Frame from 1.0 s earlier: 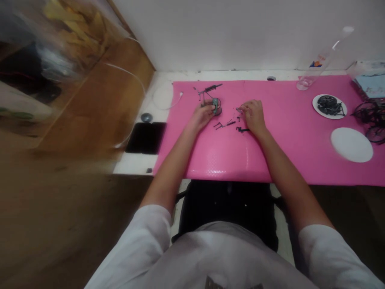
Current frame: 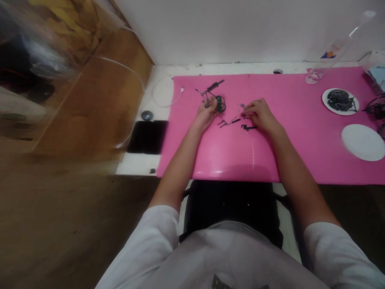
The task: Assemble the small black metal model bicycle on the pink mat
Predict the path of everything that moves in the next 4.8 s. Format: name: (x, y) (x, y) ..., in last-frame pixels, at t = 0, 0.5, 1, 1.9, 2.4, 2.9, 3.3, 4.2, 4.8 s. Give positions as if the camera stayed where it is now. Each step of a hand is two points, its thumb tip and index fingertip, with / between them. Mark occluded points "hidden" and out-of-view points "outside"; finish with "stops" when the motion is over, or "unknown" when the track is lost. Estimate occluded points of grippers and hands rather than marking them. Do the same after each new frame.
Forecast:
small black model bicycle: (212, 96) (212, 97) (214, 96) (220, 100) (225, 106) (221, 102) stops
left hand: (219, 98)/(216, 99) (220, 96)/(219, 99) (222, 97)/(221, 98) (228, 102)/(227, 102) (235, 109)/(230, 108) (231, 101)/(227, 104) stops
right hand: (242, 113)/(241, 116) (242, 110)/(243, 115) (244, 105)/(244, 109) (237, 109)/(238, 109) (233, 113)/(233, 109) (239, 108)/(238, 106) (239, 112)/(240, 110) (241, 109)/(245, 112) (239, 112)/(240, 108)

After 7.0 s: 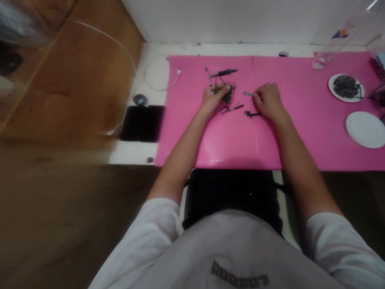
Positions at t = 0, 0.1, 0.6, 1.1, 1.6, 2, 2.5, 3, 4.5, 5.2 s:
small black model bicycle: (222, 84) (222, 84) (223, 84) (224, 84) (227, 87) (228, 90) stops
left hand: (235, 81)/(229, 89) (235, 81)/(228, 89) (235, 81)/(230, 87) (237, 80)/(230, 88) (237, 86)/(231, 91) (236, 92)/(231, 94) (235, 94)/(231, 96) (235, 95)/(232, 97) unknown

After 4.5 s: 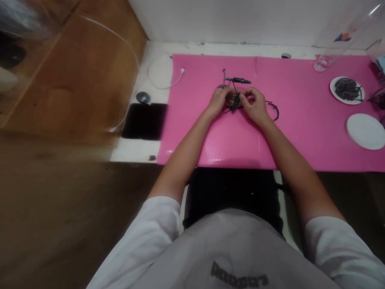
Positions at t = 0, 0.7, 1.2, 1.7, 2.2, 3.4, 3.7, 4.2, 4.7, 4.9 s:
small black model bicycle: (234, 91) (234, 90) (233, 90) (232, 90) (232, 90) (233, 91) (233, 90) (227, 86) (218, 81) (220, 81)
small black screwdriver: (240, 107) (240, 107) (240, 107) (240, 107) (240, 107) (240, 107) (240, 107) (240, 107) (243, 97) (247, 90)
right hand: (237, 94)/(240, 96) (237, 93)/(240, 96) (236, 93)/(239, 97) (236, 94)/(239, 96) (237, 94)/(238, 96) (235, 93)/(240, 95) (241, 89)/(241, 94) (237, 104)/(243, 105) (241, 95)/(244, 97) (244, 88)/(244, 90)

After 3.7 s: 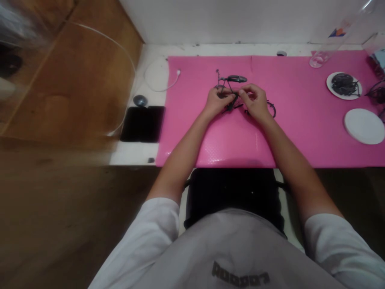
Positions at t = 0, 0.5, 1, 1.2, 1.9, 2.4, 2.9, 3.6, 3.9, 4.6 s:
small black model bicycle: (229, 90) (222, 86) (214, 81) (215, 81) (220, 82) (221, 82) (222, 83) (226, 80) stops
small black screwdriver: (238, 106) (238, 106) (238, 96) (242, 89) (240, 90) stops
left hand: (236, 95)/(233, 94) (233, 88)/(230, 89) (229, 79)/(224, 84) (228, 80)/(224, 84) (231, 85)/(228, 86) (230, 87)/(228, 86) (232, 87)/(229, 88) (236, 89)/(231, 87) stops
right hand: (236, 88)/(237, 93) (234, 103)/(239, 104) (237, 94)/(241, 96) (240, 87)/(240, 89) (238, 88)/(237, 88) (237, 90)/(236, 89) (236, 93)/(235, 91) (239, 88)/(238, 95) (235, 91)/(236, 90) (235, 91)/(237, 89)

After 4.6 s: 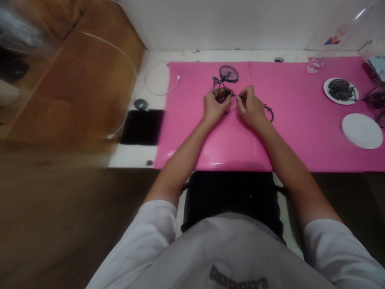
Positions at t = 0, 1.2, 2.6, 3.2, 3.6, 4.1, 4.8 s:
small black model bicycle: (224, 84) (226, 88) (224, 90) stops
left hand: (234, 94)/(230, 93) (232, 99)/(231, 98) (238, 99)/(235, 91) (237, 99)/(234, 92) (237, 100)/(234, 95) (237, 100)/(235, 95) (237, 103)/(235, 97)
right hand: (233, 96)/(236, 94) (235, 96)/(238, 99) (240, 87)/(239, 91) (239, 90)/(239, 94) (238, 90)/(239, 96) (237, 91)/(239, 96) (233, 92)/(238, 99)

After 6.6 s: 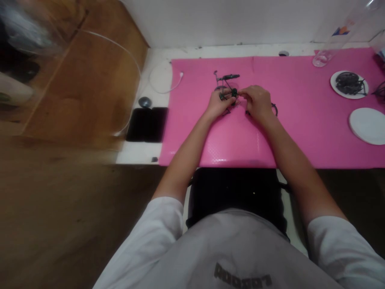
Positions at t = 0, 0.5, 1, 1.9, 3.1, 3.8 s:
right hand: (239, 92)/(236, 95) (241, 87)/(239, 81) (243, 88)/(240, 84) (243, 87)/(241, 81) (238, 92)/(238, 89) (235, 94)/(236, 95)

